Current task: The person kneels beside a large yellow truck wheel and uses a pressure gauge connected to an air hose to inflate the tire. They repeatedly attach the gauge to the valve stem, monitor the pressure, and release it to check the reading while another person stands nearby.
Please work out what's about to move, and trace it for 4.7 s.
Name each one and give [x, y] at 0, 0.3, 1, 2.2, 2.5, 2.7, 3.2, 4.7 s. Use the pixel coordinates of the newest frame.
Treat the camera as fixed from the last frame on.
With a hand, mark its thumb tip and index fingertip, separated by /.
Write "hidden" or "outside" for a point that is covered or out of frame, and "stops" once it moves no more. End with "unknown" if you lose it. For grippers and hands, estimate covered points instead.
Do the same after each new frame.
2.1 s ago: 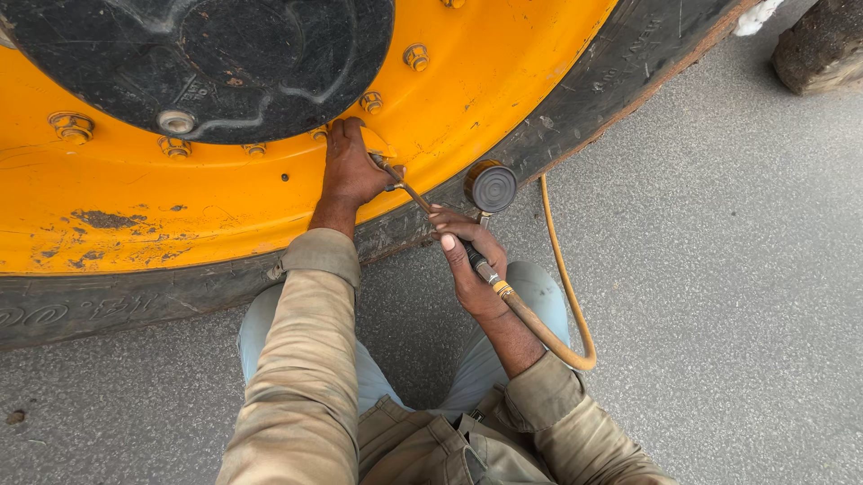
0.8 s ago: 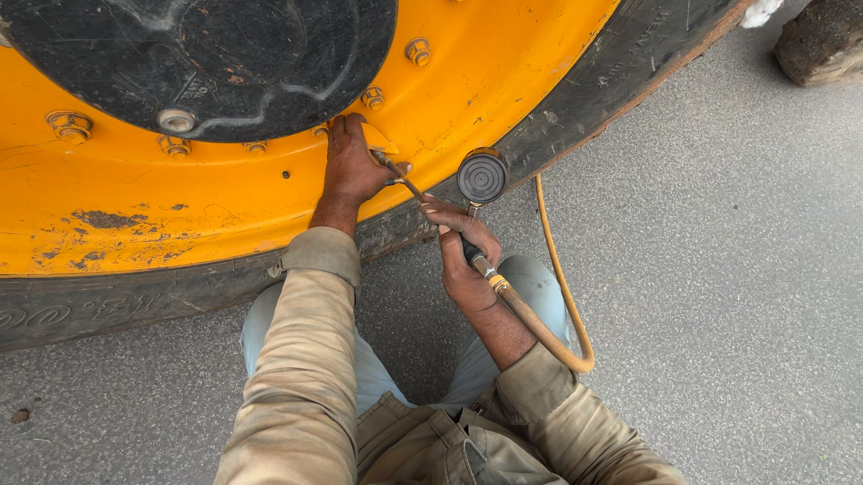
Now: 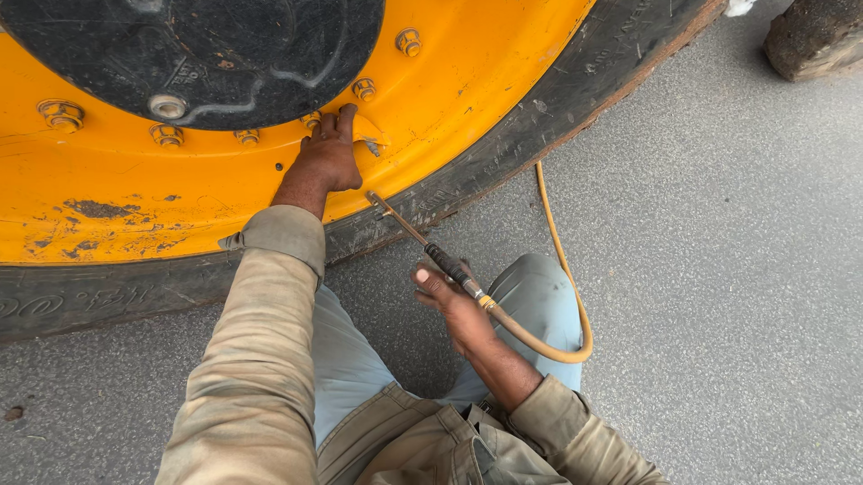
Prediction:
air hose with black-grip inflator wand: [448, 264] [423, 287] [423, 287] [423, 287] [423, 287] [429, 301] [446, 269] [456, 234]
round dial pressure gauge: [397, 291] [373, 326] [373, 215] [391, 234] [393, 335] [426, 361] [438, 299] [459, 256]
left hand: [349, 183]/[350, 102] [352, 171]/[351, 96] [364, 114]/[350, 91] [359, 112]/[345, 88] [359, 199]/[360, 181] [373, 315]/[378, 273] [383, 244]/[377, 231] [398, 168]/[348, 105]
right hand: [427, 275]/[432, 260] [377, 311]/[373, 316] [382, 163]/[376, 168] [383, 230]/[384, 219] [376, 327]/[379, 322] [389, 321]/[392, 323] [422, 270]/[426, 240] [440, 225]/[447, 208]

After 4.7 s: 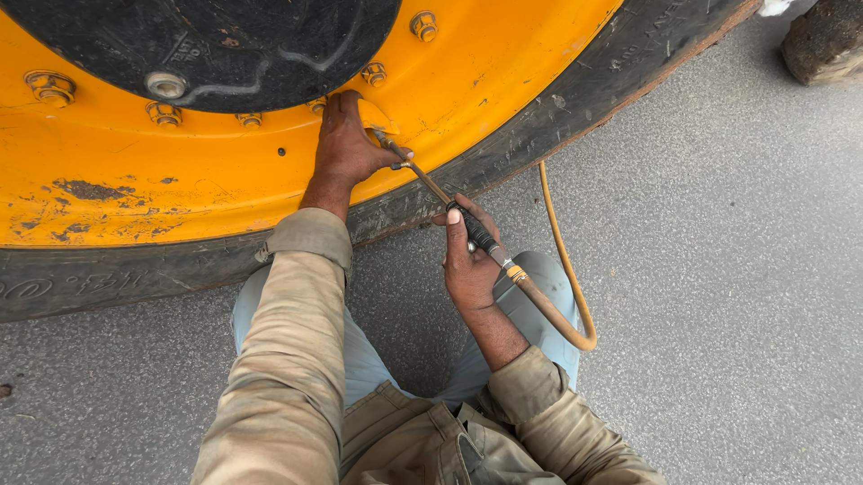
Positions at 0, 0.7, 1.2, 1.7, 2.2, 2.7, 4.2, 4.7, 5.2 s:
right hand: [453, 219]/[459, 202] [454, 207]/[459, 191] [452, 205]/[458, 190] [451, 204]/[458, 190] [448, 203]/[454, 189] [447, 201]/[454, 188] [439, 208]/[447, 193] stops

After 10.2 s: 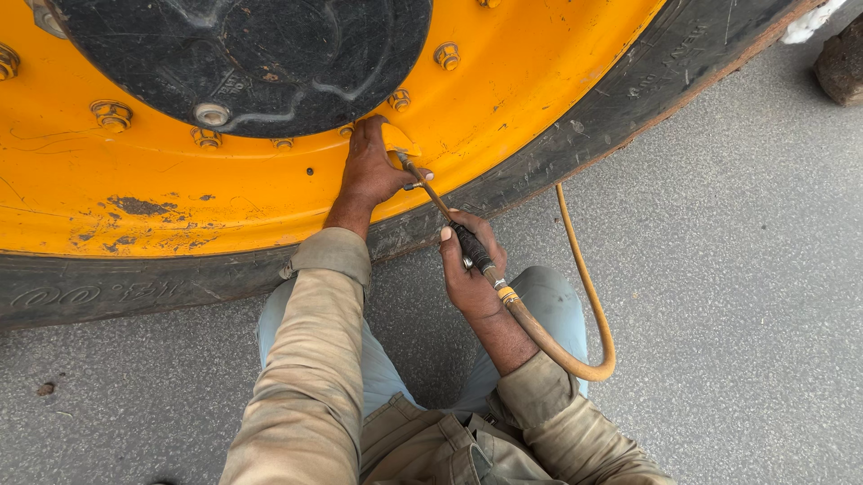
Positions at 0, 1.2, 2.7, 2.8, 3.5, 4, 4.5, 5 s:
round dial pressure gauge: [467, 264] [456, 281] hidden hidden hidden hidden hidden hidden
right hand: [444, 231]/[452, 215] [449, 231]/[441, 227] [447, 229]/[439, 223] [448, 228]/[440, 223] [450, 226]/[442, 221] [441, 223]/[435, 218] [444, 230]/[439, 213] [448, 229]/[442, 217]

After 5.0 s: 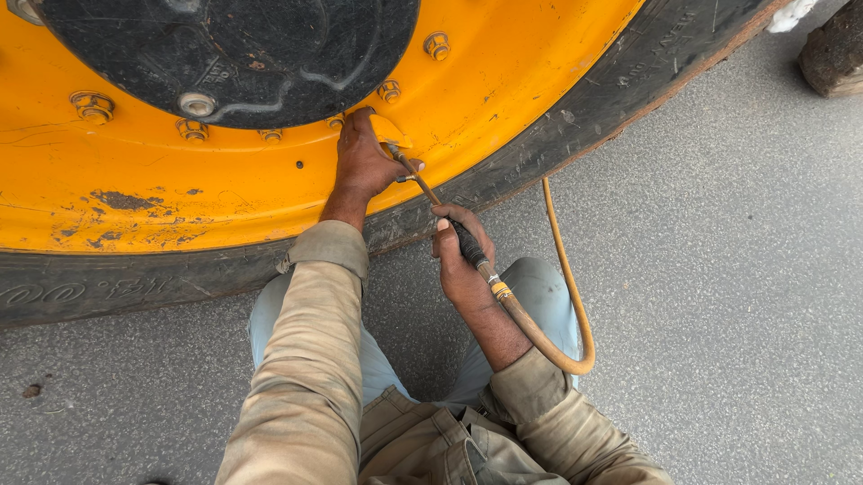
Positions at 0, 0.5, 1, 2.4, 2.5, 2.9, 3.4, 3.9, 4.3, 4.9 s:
air hose with black-grip inflator wand: [467, 242] [468, 238] [472, 226] [459, 242] [459, 243] [469, 238] [478, 235] [491, 226] [489, 231] [496, 225]
right hand: [442, 223]/[436, 211] [442, 217]/[435, 206] [445, 208]/[436, 199] [433, 219]/[429, 209] [433, 219]/[428, 210] [442, 217]/[436, 207] [452, 214]/[444, 209] [463, 205]/[454, 200] stops

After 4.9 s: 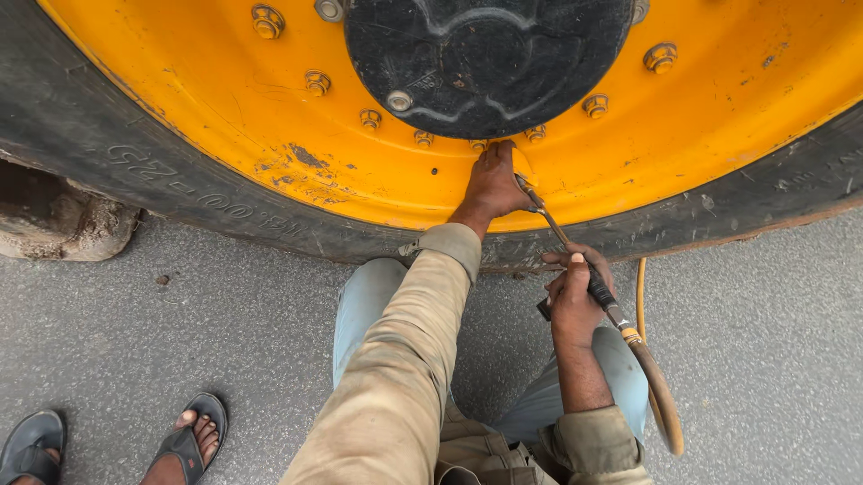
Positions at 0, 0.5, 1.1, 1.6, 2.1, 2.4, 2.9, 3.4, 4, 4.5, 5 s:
air hose with black-grip inflator wand: [597, 286] [589, 291] [588, 296] [588, 298] [587, 297] [585, 299] [587, 297] [581, 295] [588, 292] stops
left hand: [538, 205]/[512, 143] [540, 209]/[512, 139] [500, 221]/[485, 158] [498, 209]/[510, 146] [513, 225]/[504, 140] [521, 214]/[505, 143] stops

